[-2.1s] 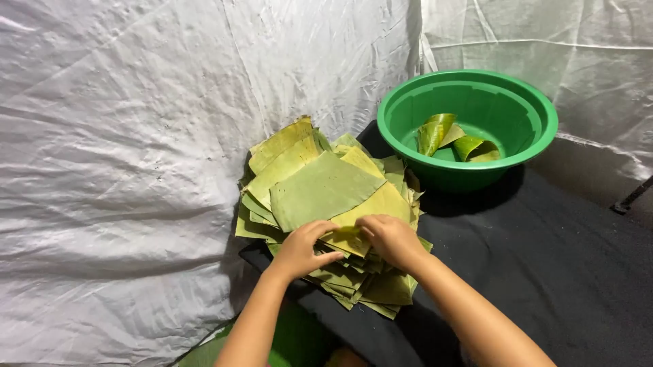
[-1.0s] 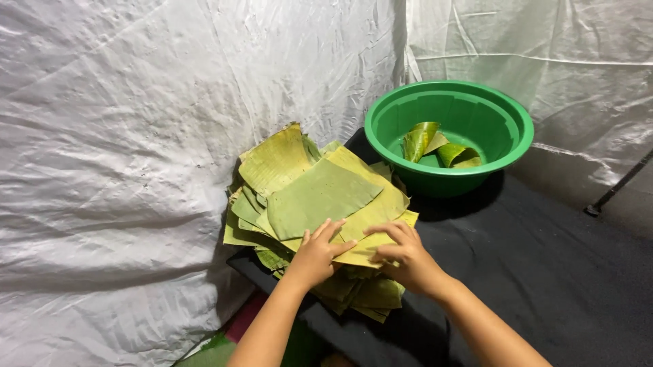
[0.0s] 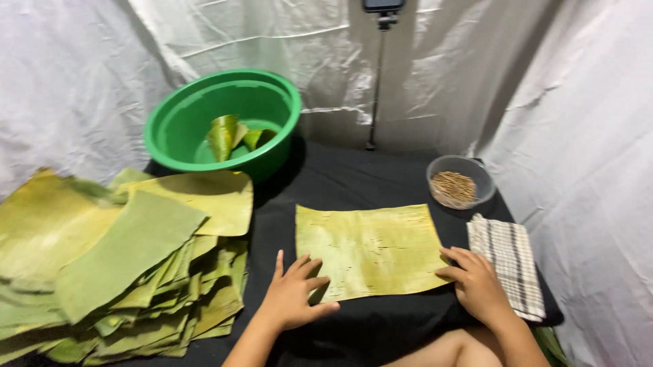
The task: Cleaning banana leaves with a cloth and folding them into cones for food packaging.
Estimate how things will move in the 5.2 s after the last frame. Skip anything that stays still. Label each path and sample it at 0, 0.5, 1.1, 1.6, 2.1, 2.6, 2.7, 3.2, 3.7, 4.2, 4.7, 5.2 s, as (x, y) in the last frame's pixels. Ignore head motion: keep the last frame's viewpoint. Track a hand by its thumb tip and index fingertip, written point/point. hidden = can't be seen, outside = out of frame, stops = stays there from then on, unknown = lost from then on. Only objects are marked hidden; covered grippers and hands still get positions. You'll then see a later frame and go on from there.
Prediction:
yellow-green banana leaf piece: (371, 251) (393, 236) (393, 236) (393, 236) (393, 236) (393, 236) (393, 236) (393, 236) (389, 247) (407, 244) (398, 253) (398, 253)
white checked cloth: (507, 263) (517, 258) (330, 248) (357, 231) (427, 232) (357, 253) (379, 249) (498, 248) (537, 267) (537, 267) (494, 255) (483, 226)
left hand: (336, 308)/(327, 283) (327, 285)/(315, 257) (319, 288)/(309, 262) (325, 287)/(313, 259) (325, 286)/(314, 259) (323, 287)/(309, 259) (324, 286)/(310, 258) (326, 291)/(318, 264) (328, 308)/(329, 272) (308, 230)/(308, 230) (325, 285)/(319, 259) (328, 288)/(320, 259)
right hand: (455, 282)/(440, 275) (494, 258)/(497, 251) (317, 239)/(320, 230) (325, 241)/(337, 214) (405, 227)/(411, 209) (320, 259)/(328, 234) (338, 251)/(348, 228) (478, 248)/(462, 222) (460, 263)/(449, 255) (470, 201)/(469, 196) (468, 245)/(482, 222) (483, 215)/(499, 204)

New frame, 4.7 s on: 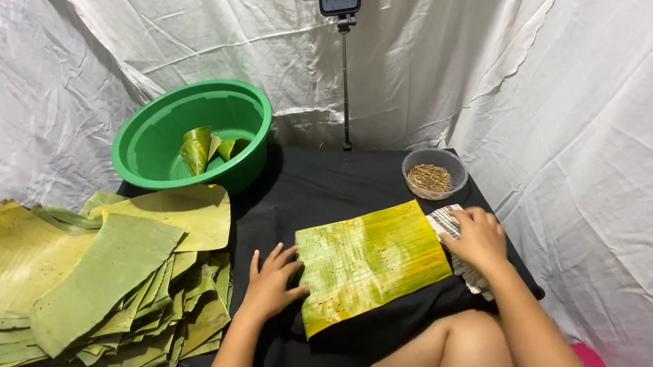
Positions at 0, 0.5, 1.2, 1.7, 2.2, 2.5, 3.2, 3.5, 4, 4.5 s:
yellow-green banana leaf piece: (369, 263) (369, 263) (369, 263) (369, 263) (369, 263) (369, 263) (380, 263) (387, 256) (385, 270) (365, 261)
white checked cloth: (461, 247) (445, 220) (343, 249) (404, 233) (362, 268) (433, 255) (475, 257) (475, 257) (475, 257) (465, 252)
left hand: (307, 292)/(300, 267) (310, 295)/(301, 267) (311, 296)/(299, 268) (312, 295)/(299, 269) (309, 297)/(294, 271) (309, 297)/(296, 270) (315, 310)/(323, 294) (298, 278)/(305, 264) (292, 247)/(291, 242) (309, 297)/(289, 263)
right hand: (444, 236)/(455, 213) (453, 207)/(468, 194) (317, 258)/(321, 234) (389, 226)/(389, 211) (327, 271)/(335, 243) (404, 245)/(410, 225) (454, 270)/(430, 249) (452, 270)/(429, 256) (425, 216)/(424, 213) (467, 246)/(461, 223)

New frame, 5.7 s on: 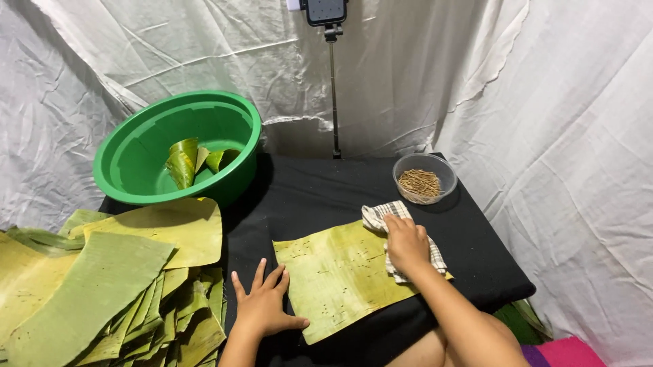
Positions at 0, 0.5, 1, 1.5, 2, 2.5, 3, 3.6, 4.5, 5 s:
yellow-green banana leaf piece: (349, 275) (349, 275) (349, 275) (368, 282) (359, 286) (362, 285) (392, 286) (369, 293) (397, 303) (392, 303)
white checked cloth: (403, 241) (342, 280) (478, 253) (478, 248) stops
left hand: (307, 327)/(283, 275) (303, 333)/(280, 275) (304, 335)/(282, 275) (337, 302)/(336, 279) (337, 302)/(337, 277) (337, 291)/(333, 278) (315, 271)/(325, 251) (307, 277)/(314, 246) (362, 332)/(358, 307) (363, 331)/(370, 315)
right hand: (391, 233)/(387, 217) (315, 285)/(314, 257) (458, 241)/(444, 225) (405, 236)/(415, 214) (391, 270)/(385, 257) (389, 267)/(392, 257) (405, 259)/(422, 234) (390, 286)/(382, 278) (395, 289)/(388, 299) (391, 324)/(379, 288)

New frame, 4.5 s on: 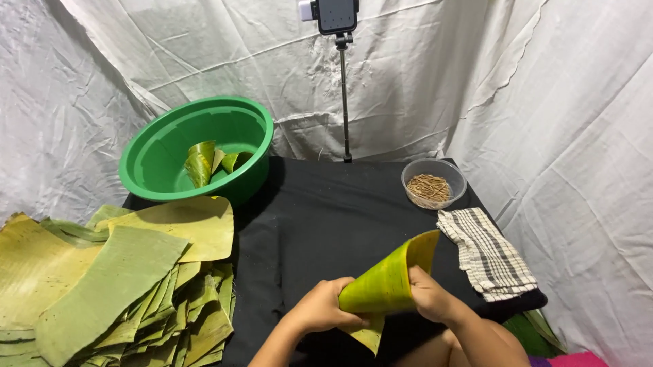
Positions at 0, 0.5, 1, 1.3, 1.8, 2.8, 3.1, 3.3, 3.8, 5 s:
yellow-green banana leaf piece: (388, 283) (382, 281) (382, 282) (394, 270) (413, 227) (392, 131) stops
left hand: (363, 326)/(360, 303) (364, 324)/(372, 311) (364, 311)/(368, 291) (360, 296)/(372, 309) (367, 288)/(378, 287) (373, 191)/(389, 194) (375, 191)/(389, 192) (375, 190)/(390, 192) (376, 188)/(391, 190) (370, 189)/(389, 190)
right hand: (397, 286)/(390, 297) (391, 318)/(381, 284) (389, 300)/(382, 274) (392, 305)/(381, 271) (404, 270)/(393, 247) (419, 201)/(420, 195) (429, 187)/(424, 184) (430, 173)/(428, 169) (417, 193)/(417, 193) (413, 171)/(412, 169)

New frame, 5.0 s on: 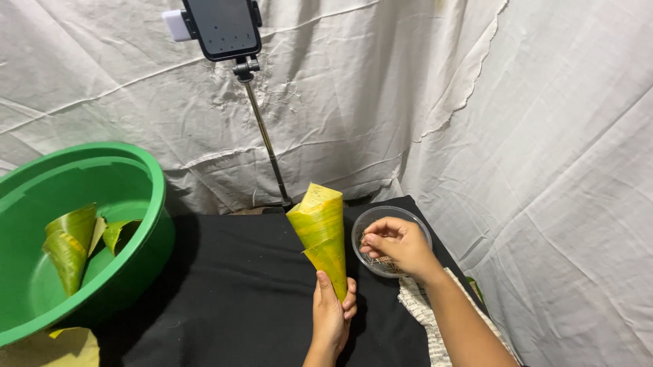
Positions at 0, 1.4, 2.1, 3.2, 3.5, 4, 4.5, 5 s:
yellow-green banana leaf piece: (321, 234) (319, 229) (323, 228) (331, 304) (309, 345) outside outside outside
small wooden pin: (365, 242) (342, 270) (342, 267) hidden hidden hidden hidden hidden
left hand: (316, 271)/(343, 263) (320, 273)/(341, 268) (329, 273)/(342, 263) (289, 349)/(280, 314) (231, 363)/(243, 344) outside outside outside
right hand: (370, 239)/(368, 235) (343, 278)/(345, 274) (353, 270)/(347, 264) (357, 309)/(359, 300) outside outside outside outside

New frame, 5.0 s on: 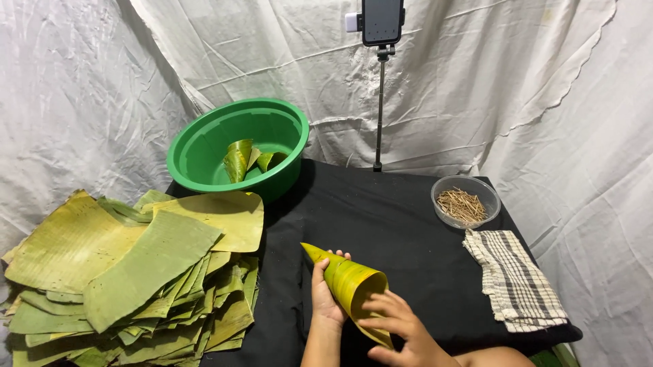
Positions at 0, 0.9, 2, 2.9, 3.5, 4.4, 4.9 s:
yellow-green banana leaf piece: (352, 285) (357, 284) (361, 289) (358, 276) (368, 275) (359, 281) (356, 278)
left hand: (327, 262)/(328, 253) (356, 270)/(355, 266) (343, 269)/(342, 256) (343, 265)/(337, 262) (354, 271)/(372, 251) (348, 268)/(356, 263) (344, 269)/(350, 262)
right hand: (369, 355)/(360, 327) (385, 310)/(370, 297) (392, 300)/(383, 285) (372, 314)/(379, 289) (398, 302)/(403, 272) (401, 314)/(383, 284) (398, 309)/(383, 290)

